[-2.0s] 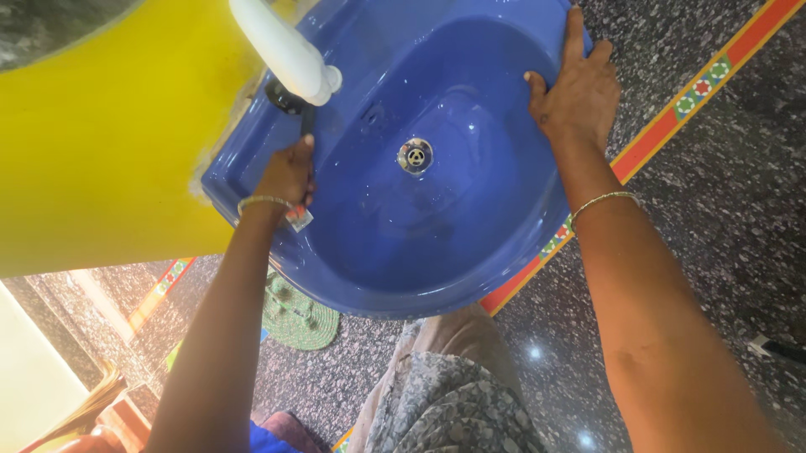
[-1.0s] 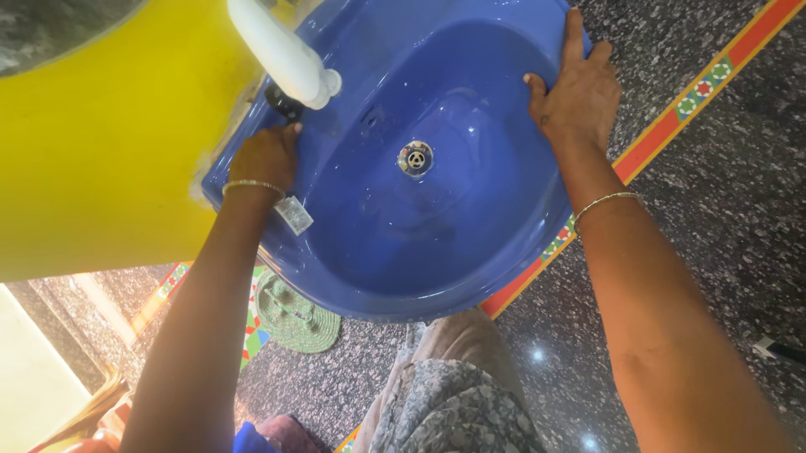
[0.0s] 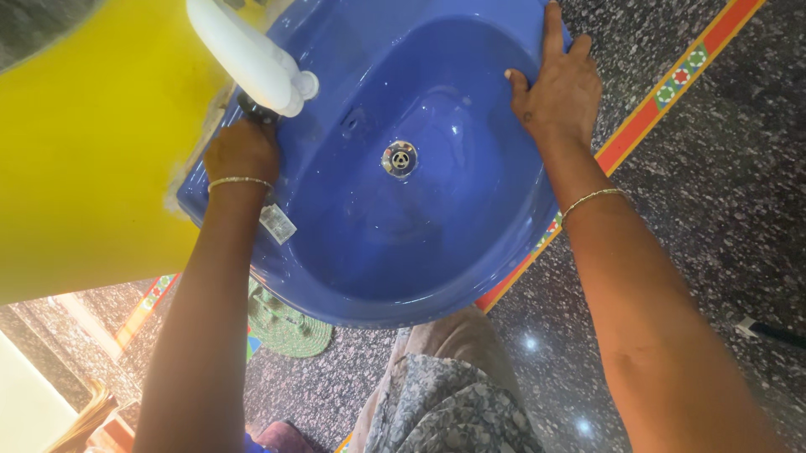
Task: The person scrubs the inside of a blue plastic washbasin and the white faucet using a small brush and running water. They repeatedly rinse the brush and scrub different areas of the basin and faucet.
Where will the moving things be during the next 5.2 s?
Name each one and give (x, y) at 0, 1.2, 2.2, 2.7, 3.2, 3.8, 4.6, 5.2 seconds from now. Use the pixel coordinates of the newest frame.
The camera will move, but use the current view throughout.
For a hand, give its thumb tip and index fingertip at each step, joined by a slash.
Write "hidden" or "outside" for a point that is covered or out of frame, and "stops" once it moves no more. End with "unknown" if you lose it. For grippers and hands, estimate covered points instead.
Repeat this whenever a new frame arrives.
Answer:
small black brush with orange bristles: hidden (360, 181) (330, 126) (311, 123) (355, 91) (333, 91) (338, 89) (330, 124)
left hand: (271, 115)/(262, 137) (304, 208)/(287, 185) (287, 210)/(249, 172) (279, 209)/(252, 176) (274, 207)/(256, 176) (273, 210)/(254, 180) (274, 209)/(261, 183) (268, 207)/(258, 184)
right hand: (513, 77)/outside (386, 204)/(381, 185) (345, 140)/(334, 120) (331, 139)/(331, 121) (361, 111)/(365, 117) (330, 120)/(338, 95) (345, 106)/(350, 80) (338, 154)/(337, 127)

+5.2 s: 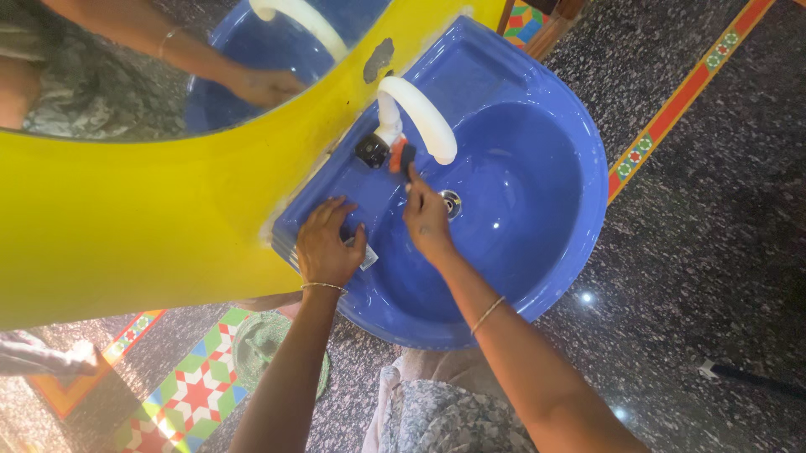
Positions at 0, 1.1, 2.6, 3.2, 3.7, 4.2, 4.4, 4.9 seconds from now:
small black brush with orange bristles: (407, 166) (410, 139) (405, 134) (417, 123) (410, 119) (412, 137) (398, 179) (358, 176)
left hand: (360, 226)/(354, 206) (358, 227)/(353, 208) (358, 226)/(352, 207) (358, 228)/(352, 211) (358, 227)/(352, 210) (359, 230)/(353, 212) (363, 224)/(353, 213) (372, 180)/(368, 170)
right hand: (412, 189)/(410, 169) (410, 155)/(411, 137) (404, 157)/(406, 137) (422, 133)/(422, 131) (415, 144)/(414, 127) (410, 157)/(411, 134) (407, 204)/(402, 187) (406, 191)/(401, 199)

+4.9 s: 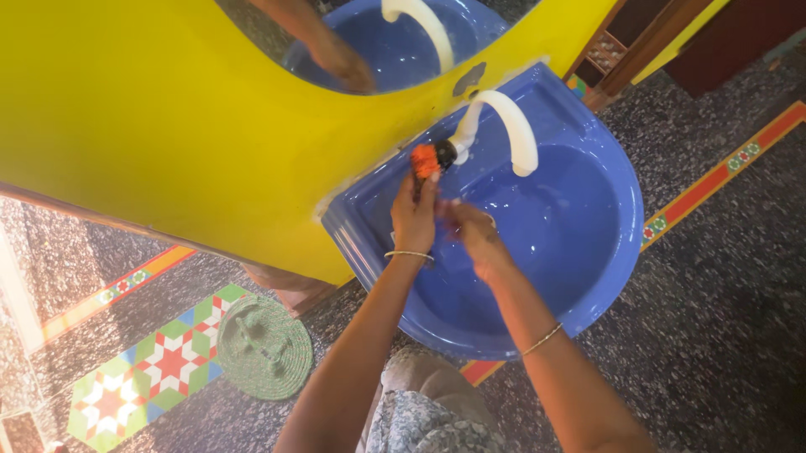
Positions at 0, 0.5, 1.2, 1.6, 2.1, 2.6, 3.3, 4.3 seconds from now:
small black brush with orange bristles: (421, 174) (448, 126) (450, 125) (450, 122) (453, 127) (459, 140) (447, 117) (457, 131)
left hand: (436, 180)/(429, 171) (450, 145)/(442, 124) (452, 148)/(444, 119) (450, 147)/(441, 117) (454, 152)/(442, 124) (463, 164)/(443, 141) (447, 140)/(435, 120) (461, 160)/(441, 131)
right hand: (455, 201)/(447, 208) (459, 171)/(469, 145) (457, 190)/(465, 151) (453, 180)/(464, 149) (454, 168)/(464, 146) (457, 166)/(464, 143) (453, 178)/(468, 138) (451, 167)/(459, 135)

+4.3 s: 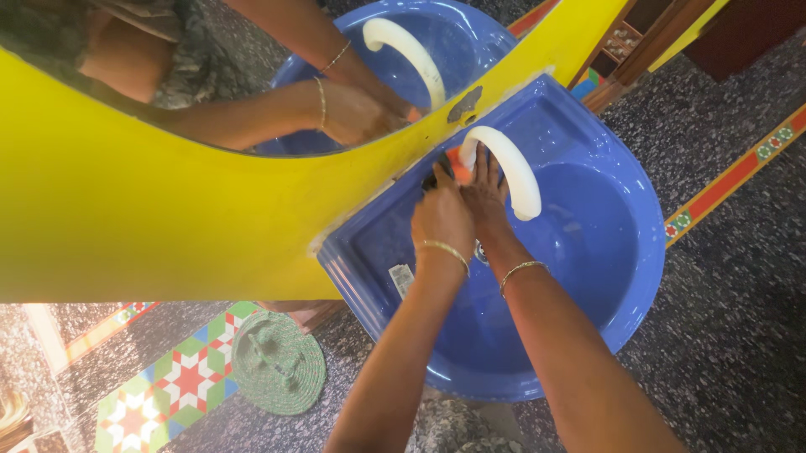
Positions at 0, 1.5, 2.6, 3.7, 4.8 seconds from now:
small black brush with orange bristles: (452, 169) (487, 248) (490, 266) stops
left hand: (459, 195)/(437, 164) (483, 265)/(482, 260) (466, 183)/(447, 175) (467, 181)/(449, 174) (469, 173)/(462, 144)
right hand: (453, 192)/(460, 158) (486, 245)/(491, 228) (472, 171)/(471, 145) (481, 157)/(475, 143) (453, 184)/(454, 162)

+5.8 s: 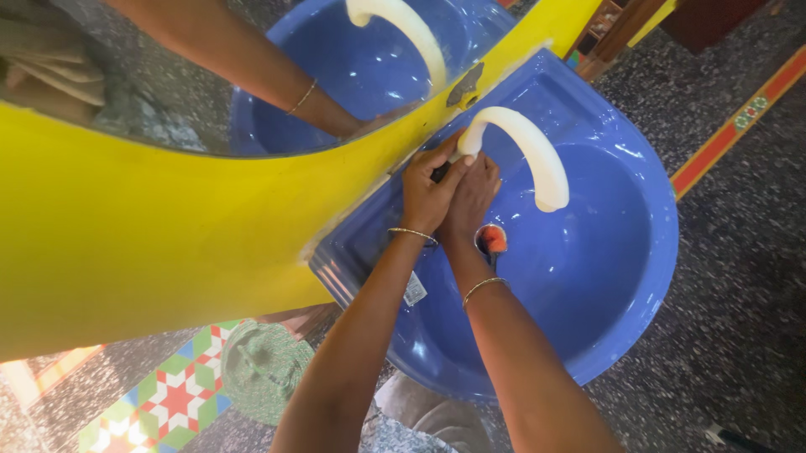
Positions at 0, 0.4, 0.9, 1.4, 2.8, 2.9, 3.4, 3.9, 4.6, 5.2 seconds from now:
left hand: (472, 158)/(463, 129) (467, 150)/(462, 127) (464, 154)/(460, 129) (462, 154)/(460, 134) (508, 140)/(488, 149) (506, 148)/(492, 142) (473, 171)/(442, 173) (464, 175)/(439, 169) (463, 182)/(441, 171) (435, 219)/(406, 181)
right hand: (446, 164)/(458, 155) (445, 162)/(460, 152) (443, 162)/(456, 152) (441, 167)/(462, 152) (433, 178)/(456, 154) (428, 177)/(455, 153) (432, 174)/(462, 158) (455, 170)/(459, 153) (440, 171)/(457, 161) (461, 190)/(457, 158)

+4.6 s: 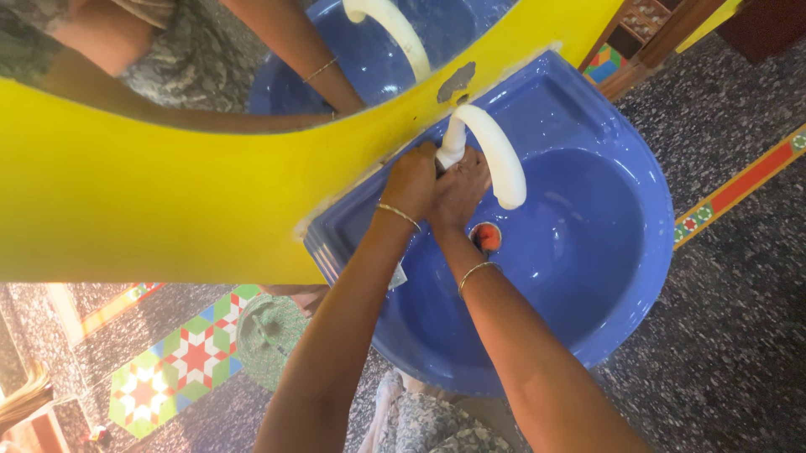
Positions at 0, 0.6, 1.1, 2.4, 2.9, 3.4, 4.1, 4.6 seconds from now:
small black brush with orange bristles: (486, 248) (486, 248) (486, 248) (486, 248) (487, 248) (467, 230) (383, 210) (415, 133)
left hand: (456, 171)/(437, 158) (429, 204)/(404, 165) (436, 210)/(417, 174) (440, 192)/(428, 164) (445, 207)/(432, 167) (478, 242)/(468, 224) (359, 244)/(360, 219) (385, 162)/(397, 133)
right hand: (435, 158)/(454, 149) (456, 178)/(455, 146) (464, 201)/(466, 166) (483, 241)/(467, 227) (491, 265)/(475, 257) (486, 257)/(475, 243) (483, 171)/(483, 156) (461, 152)/(465, 137)

